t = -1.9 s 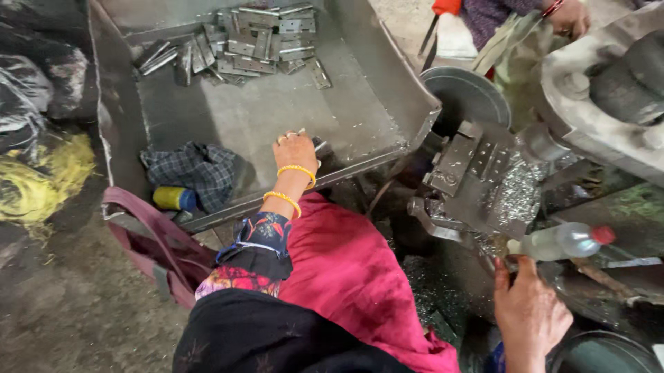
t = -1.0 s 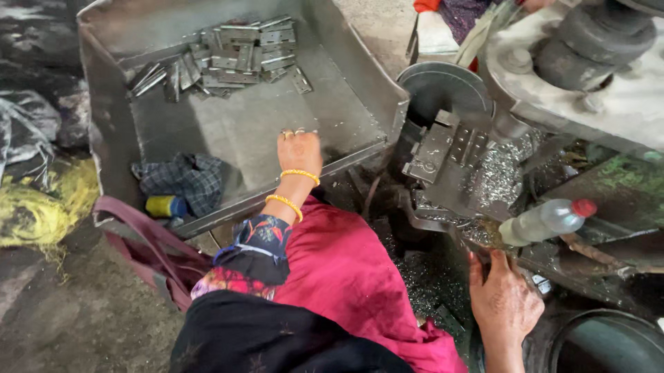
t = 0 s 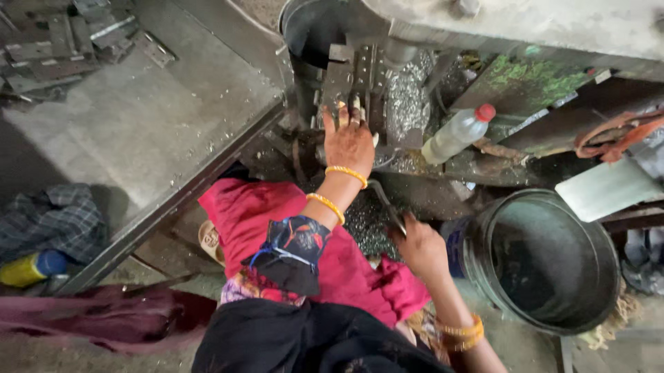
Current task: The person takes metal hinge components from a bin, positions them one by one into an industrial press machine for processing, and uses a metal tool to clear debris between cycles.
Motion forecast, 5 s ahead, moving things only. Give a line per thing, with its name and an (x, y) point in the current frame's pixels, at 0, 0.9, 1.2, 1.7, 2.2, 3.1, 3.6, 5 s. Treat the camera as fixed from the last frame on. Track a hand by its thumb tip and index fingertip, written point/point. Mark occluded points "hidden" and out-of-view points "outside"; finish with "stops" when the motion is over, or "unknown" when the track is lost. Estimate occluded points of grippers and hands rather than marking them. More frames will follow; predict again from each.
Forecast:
bent metal lever handle: (386, 205) (384, 208) (387, 195) (388, 195) (394, 191) (392, 189) (388, 200) (386, 201)
steel hinge: (359, 102) (360, 96) (360, 91) (363, 83) (363, 112) (360, 126) (361, 96) (361, 84)
left hand: (375, 136)/(358, 118) (367, 123)/(358, 103) (362, 118)/(359, 103) (363, 107)/(360, 95) (371, 149)/(360, 125) (367, 159)/(355, 136) (372, 131)/(360, 113) (360, 112)/(358, 100)
right hand: (391, 233)/(407, 214) (390, 236)/(398, 230) (397, 222)/(416, 210) (398, 217)/(414, 214) (403, 199)/(416, 185) (393, 202)/(412, 186) (391, 226)/(405, 220) (391, 229)/(411, 224)

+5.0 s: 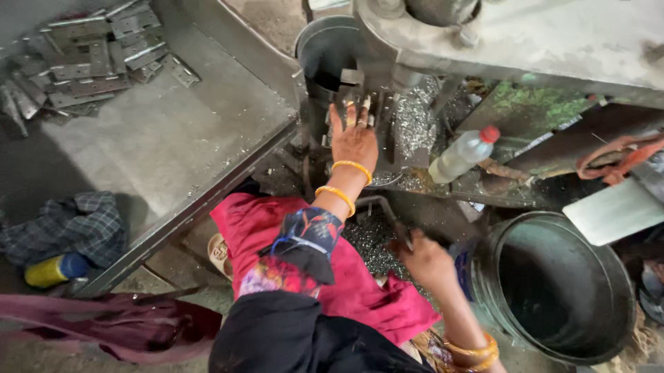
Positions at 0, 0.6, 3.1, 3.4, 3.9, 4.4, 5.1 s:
bent metal lever handle: (391, 217) (393, 222) hidden (363, 199) (373, 199) (408, 196) (406, 204)
steel hinge: (371, 106) (344, 106) hidden hidden hidden hidden hidden
handful of steel hinges: (15, 106) (15, 106) (67, 167) (98, 236) (187, 199) (229, 157) (229, 157)
left hand: (369, 131)/(367, 120) (357, 134)/(357, 116) (59, 175)/(57, 175) (98, 242)/(95, 238) (186, 222)/(181, 207) (389, 142)/(377, 127) (390, 170)/(378, 152)
right hand: (395, 243)/(415, 240) (396, 250)/(413, 234) (396, 178)/(411, 185) (377, 195)/(390, 200) (384, 205)/(394, 204) (420, 211)/(432, 211) (407, 227)/(425, 209)

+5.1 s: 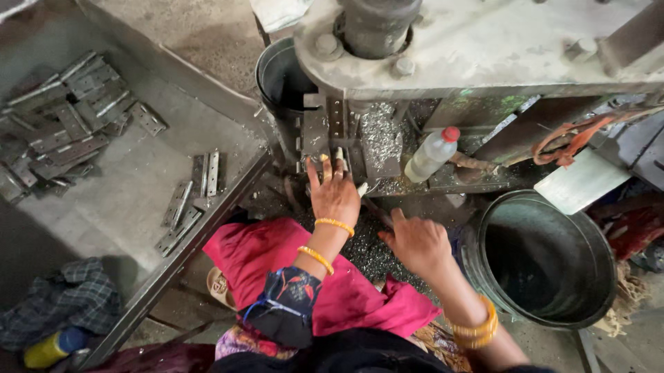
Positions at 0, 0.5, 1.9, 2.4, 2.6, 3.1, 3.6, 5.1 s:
bent metal lever handle: (378, 213) (381, 215) (380, 227) (383, 225) (378, 225) (379, 221) (382, 220) (378, 211)
steel hinge: (341, 159) (344, 138) (339, 148) (340, 130) (336, 135) (338, 124) (336, 133) (337, 141)
left hand: (356, 182)/(341, 165) (352, 166)/(344, 155) (347, 172)/(339, 160) (346, 159)/(340, 144) (339, 160)/(339, 144) (338, 149)/(338, 132) (350, 163)/(340, 141) (347, 167)/(335, 150)
right hand: (382, 237)/(397, 215) (387, 240)/(404, 218) (388, 250)/(401, 244) (390, 247)/(401, 238) (392, 247)/(404, 242) (393, 249)/(407, 239) (396, 245)/(405, 227) (392, 233)/(399, 211)

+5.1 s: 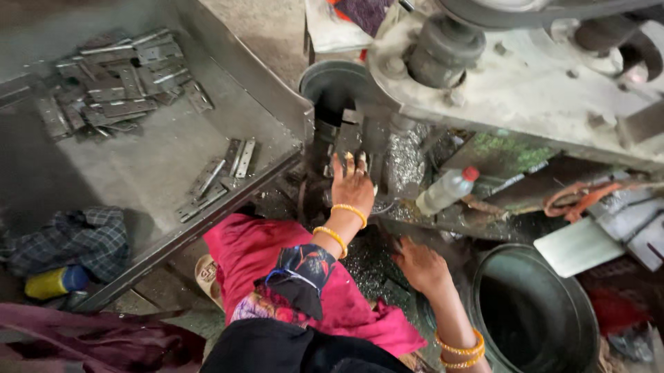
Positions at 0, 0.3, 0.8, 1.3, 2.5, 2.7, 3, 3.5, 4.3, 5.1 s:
bent metal lever handle: (387, 235) (388, 233) (389, 234) (390, 245) (386, 248) (384, 243) (383, 252) (382, 250) (380, 245) (397, 229)
steel hinge: (366, 163) (367, 166) (366, 163) (370, 165) (370, 158) (370, 162) (368, 157) (367, 153) (362, 136) hidden
left hand: (370, 188)/(362, 170) (374, 188)/(363, 171) (376, 190)/(364, 171) (376, 188)/(366, 169) (367, 181)/(365, 167) (367, 181)/(368, 167) (365, 179)/(365, 168) (365, 167)/(366, 152) (369, 154)/(369, 143) (248, 160)/(234, 155)
right hand: (395, 259)/(406, 240) (395, 255)/(409, 239) (396, 258)/(413, 250) (396, 267)/(413, 264) (388, 270)/(400, 272) (389, 268)/(406, 264) (381, 277)/(395, 275) (389, 273)/(402, 269) (384, 270)/(398, 266) (411, 224)/(418, 223)

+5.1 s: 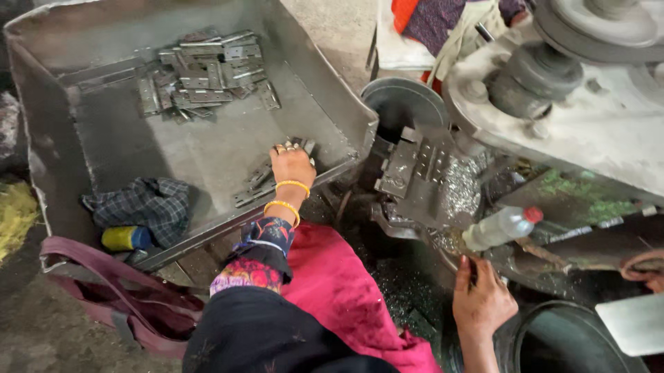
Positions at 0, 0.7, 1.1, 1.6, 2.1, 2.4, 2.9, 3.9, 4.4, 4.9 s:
left hand: (308, 160)/(295, 152) (306, 155)/(299, 146) (305, 161)/(305, 146) (308, 161)/(308, 136) (311, 160)/(313, 142) (307, 161)/(318, 140) (308, 162)/(313, 139) stops
right hand: (465, 259)/(473, 260) (476, 264)/(481, 264) (476, 264)/(481, 264) (481, 266)/(486, 269) stops

